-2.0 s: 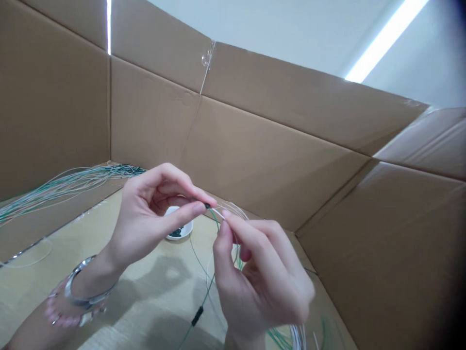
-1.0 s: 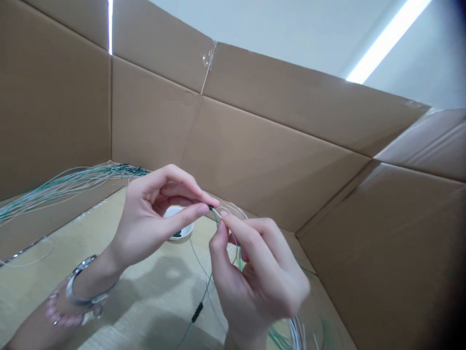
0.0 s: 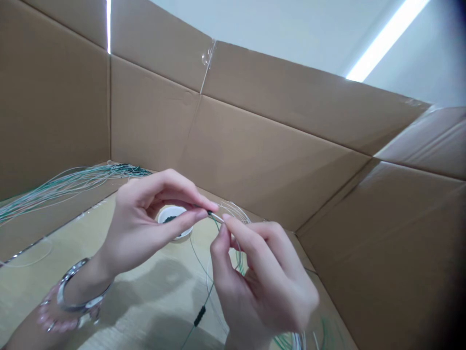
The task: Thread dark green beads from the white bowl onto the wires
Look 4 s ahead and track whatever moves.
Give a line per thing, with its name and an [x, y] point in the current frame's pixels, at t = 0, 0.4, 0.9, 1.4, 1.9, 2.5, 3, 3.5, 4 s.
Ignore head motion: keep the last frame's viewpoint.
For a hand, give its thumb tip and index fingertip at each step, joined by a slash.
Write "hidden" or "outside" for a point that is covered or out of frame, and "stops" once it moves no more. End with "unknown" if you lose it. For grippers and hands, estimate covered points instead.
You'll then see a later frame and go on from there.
green and white wire pair with beads: [207, 300] [208, 300] [198, 294] [191, 244] [192, 252] [197, 253] [211, 286] [213, 333] outside
dark green bead: [209, 212] [208, 213] [205, 208] [191, 240] hidden hidden hidden hidden hidden
left hand: [205, 214]/[207, 203] [204, 215]/[209, 206] [206, 206]/[206, 210] [188, 174]/[187, 174] [194, 184]/[194, 186] [195, 191]/[199, 194] [174, 177]/[176, 178] [144, 222]/[143, 218] [149, 217]/[148, 214]
right hand: [231, 222]/[221, 222] [223, 223]/[214, 221] [206, 211]/[202, 209] [190, 237]/[192, 243] [199, 188]/[199, 198] [204, 191]/[202, 200] [241, 210]/[239, 210] [254, 234]/[255, 238] [260, 254]/[259, 256]

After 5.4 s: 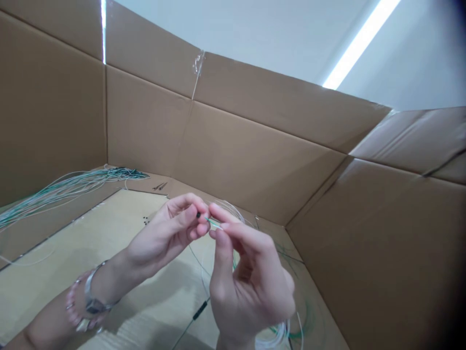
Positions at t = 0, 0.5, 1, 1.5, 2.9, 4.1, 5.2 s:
green and white wire pair with beads: [209, 298] [206, 297] [200, 301] [198, 297] [201, 285] [194, 287] [186, 250]
left hand: [200, 207]/[203, 212] [198, 196]/[203, 208] [204, 202]/[204, 210] [202, 202]/[204, 210] [203, 208]/[212, 208] [203, 214]/[209, 213] [176, 186]/[176, 187]
right hand: [214, 232]/[216, 224] [214, 230]/[211, 224] [210, 228]/[204, 222] [208, 229]/[205, 222] [226, 221]/[222, 217] [213, 224]/[206, 218] [181, 194]/[183, 202]

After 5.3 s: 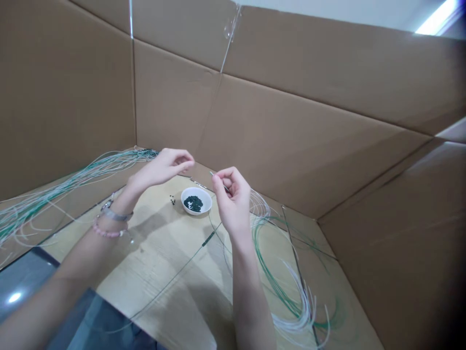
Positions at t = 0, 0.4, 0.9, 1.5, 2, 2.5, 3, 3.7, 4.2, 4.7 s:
green and white wire pair with beads: [218, 227] [213, 239] [219, 237] [245, 280] [239, 276] [240, 276] [239, 274] [239, 275] [237, 278] [235, 270]
dark green bead: hidden hidden [184, 172] [231, 204] [231, 200] [234, 202] [233, 201] [235, 206] stops
left hand: [194, 168]/[192, 169] [175, 197]/[174, 194] [186, 173]/[183, 174] [238, 203]/[232, 200] [236, 202]/[237, 198] [239, 200]/[240, 200] [238, 199]/[242, 197] [235, 207]/[248, 204] [235, 208]/[248, 206] [230, 206]/[242, 206]
right hand: [214, 174]/[216, 182] [214, 177]/[215, 184] [221, 177]/[220, 183] [249, 213]/[251, 214] [244, 216]/[242, 216] [245, 213]/[240, 215] [245, 212]/[239, 213] [242, 214]/[237, 217] [244, 215]/[236, 217] [241, 209]/[232, 217]

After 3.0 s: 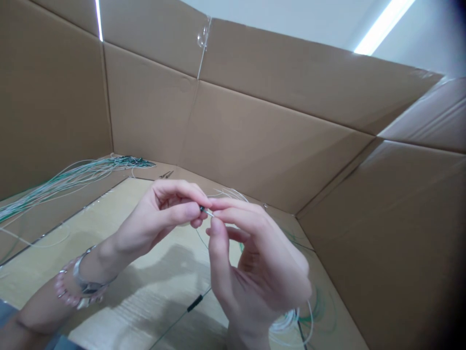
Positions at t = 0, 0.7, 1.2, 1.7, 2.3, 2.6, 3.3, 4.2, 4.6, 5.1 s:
green and white wire pair with beads: [207, 292] [208, 291] [206, 295] [206, 285] [189, 260] [188, 227] [185, 240] [204, 240] [203, 254] [192, 282]
dark green bead: [202, 209] [205, 214] [207, 214] [206, 214] [201, 202] [190, 230] hidden hidden hidden hidden
dark green bead: hidden hidden hidden hidden hidden hidden hidden hidden [190, 185] [190, 206]
left hand: [206, 206]/[210, 204] [206, 214]/[217, 210] [207, 215]/[218, 212] [203, 213]/[213, 212] [197, 202]/[197, 206] [182, 182]/[180, 186] [169, 193]/[166, 194] [165, 202]/[161, 201] [189, 184]/[188, 178] [194, 211]/[190, 200]
right hand: [216, 218]/[206, 221] [214, 221]/[205, 226] [216, 221]/[206, 226] [213, 216]/[203, 225] [205, 209]/[200, 202] [194, 224]/[195, 208] [202, 179]/[202, 187] [212, 181]/[210, 188] [206, 196]/[203, 198] [203, 217]/[199, 221]

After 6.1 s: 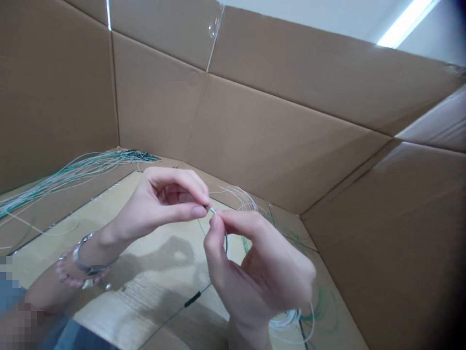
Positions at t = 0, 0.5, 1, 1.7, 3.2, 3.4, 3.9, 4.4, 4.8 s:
green and white wire pair with beads: [205, 289] [203, 286] [205, 290] [204, 288] [204, 281] [205, 283] [206, 276] [198, 276] [195, 230]
left hand: [208, 213]/[208, 204] [210, 211]/[208, 203] [209, 213]/[213, 208] [211, 215]/[212, 204] [201, 211]/[209, 213] [202, 210]/[208, 209] [203, 208]/[205, 210] [203, 203]/[201, 207] [188, 180]/[184, 184]
right hand: [215, 214]/[211, 221] [215, 217]/[211, 225] [218, 217]/[210, 227] [218, 220]/[209, 228] [218, 217]/[210, 226] [214, 215]/[208, 224] [214, 212]/[208, 218] [208, 210]/[202, 207] [196, 223]/[194, 208]

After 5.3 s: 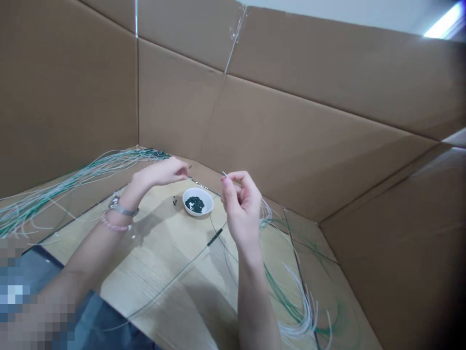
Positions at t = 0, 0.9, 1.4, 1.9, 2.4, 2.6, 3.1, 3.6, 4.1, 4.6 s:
green and white wire pair with beads: [225, 225] [233, 230] [232, 260] [231, 269] [229, 273] stops
dark green bead: hidden hidden [224, 197] [227, 196] [229, 201] [230, 201] [229, 201] [232, 205] [233, 207] [232, 209]
left hand: [190, 179]/[186, 181] [198, 167]/[194, 166] [226, 199]/[223, 190] [232, 200]/[232, 192] [234, 206]/[233, 197] [233, 206]/[231, 197] [229, 204]/[230, 197] [232, 208]/[233, 204] [234, 209]/[233, 205] [230, 210]/[237, 210]
right hand: [224, 177]/[225, 185] [246, 179]/[232, 187] [238, 206]/[233, 210] [238, 211]/[235, 213] [237, 211]/[232, 214] [239, 210]/[233, 213] [238, 210]/[232, 215] [239, 216]/[230, 220] [241, 216]/[231, 223] [239, 215]/[232, 227]

